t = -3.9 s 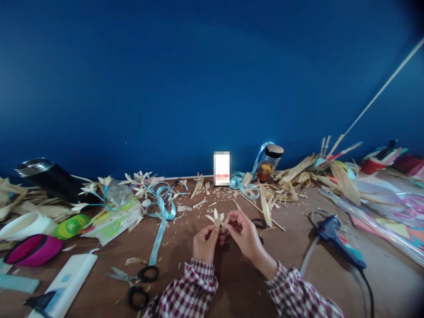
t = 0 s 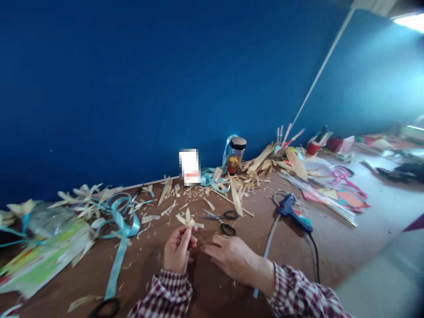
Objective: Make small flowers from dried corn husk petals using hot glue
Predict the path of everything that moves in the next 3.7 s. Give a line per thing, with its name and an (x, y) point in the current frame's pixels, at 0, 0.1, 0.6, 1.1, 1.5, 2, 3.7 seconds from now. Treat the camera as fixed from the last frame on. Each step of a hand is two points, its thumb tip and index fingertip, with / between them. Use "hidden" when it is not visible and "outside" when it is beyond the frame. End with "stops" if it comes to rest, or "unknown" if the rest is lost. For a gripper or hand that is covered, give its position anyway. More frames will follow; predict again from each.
blue hot glue gun: (288, 207) (288, 207) (288, 207) (291, 193) (247, 211) (227, 226) hidden
right hand: (219, 251)/(210, 248) (234, 238)/(226, 234) (296, 220)/(295, 211) (293, 205)/(292, 196) (252, 226)/(250, 235) (235, 238)/(236, 253) unknown

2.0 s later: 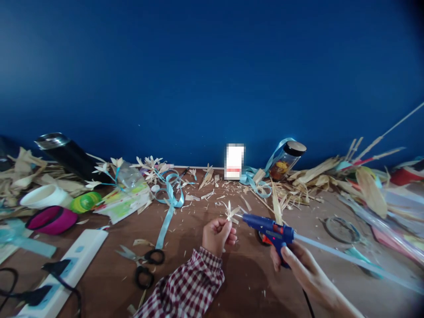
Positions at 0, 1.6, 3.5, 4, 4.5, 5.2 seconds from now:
blue hot glue gun: (272, 231) hidden hidden hidden (265, 234) (365, 239)

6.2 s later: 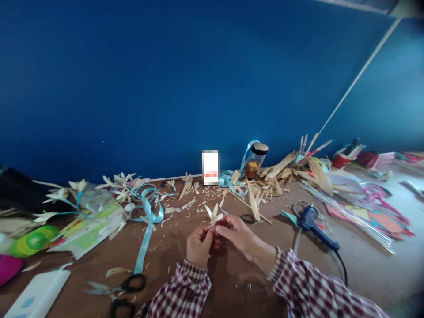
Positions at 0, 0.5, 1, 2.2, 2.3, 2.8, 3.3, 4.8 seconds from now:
small corn husk flower: (214, 217) (212, 217) (206, 213) (182, 209) (183, 209) (204, 217) (206, 221) (206, 217)
left hand: (216, 228)/(215, 229) (217, 228)/(216, 230) (210, 224)/(208, 224) (186, 218)/(185, 217) (188, 218)/(187, 218) (210, 226)/(206, 224) (211, 226)/(209, 226) (211, 227)/(209, 227)
right hand: (215, 228)/(216, 227) (217, 219)/(216, 221) (220, 222)/(216, 221) (198, 235)/(194, 234) (201, 233)/(198, 235) (214, 219)/(212, 222) (216, 215)/(214, 218) (212, 214)/(208, 213)

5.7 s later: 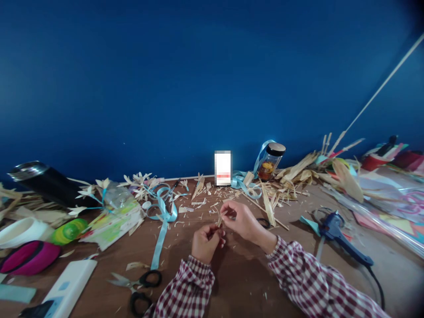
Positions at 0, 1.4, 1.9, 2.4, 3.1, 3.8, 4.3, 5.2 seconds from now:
right hand: (226, 216)/(222, 215) (225, 219)/(221, 214) (224, 221)/(223, 217) (221, 222)/(222, 219) (222, 222)/(226, 216) (227, 221)/(226, 220) (226, 222)/(224, 221) (226, 225)/(224, 220)

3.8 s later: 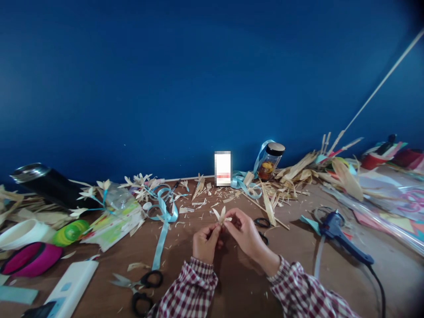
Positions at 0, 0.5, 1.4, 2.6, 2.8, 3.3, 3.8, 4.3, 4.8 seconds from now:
small corn husk flower: (221, 217) (220, 218) (221, 219) (223, 223) (224, 223) (223, 223) (223, 224) (229, 224) (223, 223)
right hand: (228, 221)/(226, 220) (227, 222)/(225, 221) (226, 225)/(224, 220) (228, 229)/(226, 232) (228, 229)/(228, 234) (229, 230)/(227, 232) (226, 232)/(223, 234) (229, 229)/(226, 232) (227, 229)/(225, 228)

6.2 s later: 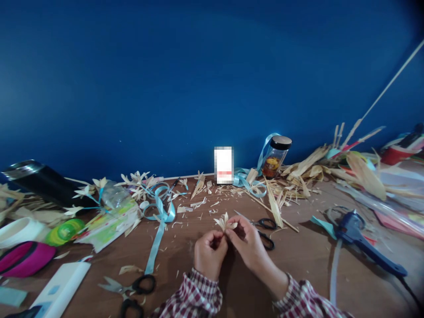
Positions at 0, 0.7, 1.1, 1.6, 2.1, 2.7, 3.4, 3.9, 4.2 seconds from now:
left hand: (226, 235)/(227, 239) (220, 228)/(218, 231) (223, 230)/(223, 235) (223, 229)/(216, 228) (219, 227)/(215, 228) (217, 226)/(214, 229) (218, 226)/(214, 229) (218, 226)/(213, 230) (221, 228)/(216, 231)
right hand: (228, 229)/(229, 226) (225, 232)/(224, 234) (226, 233)/(226, 236) (227, 231)/(228, 236) (224, 231)/(224, 237) stops

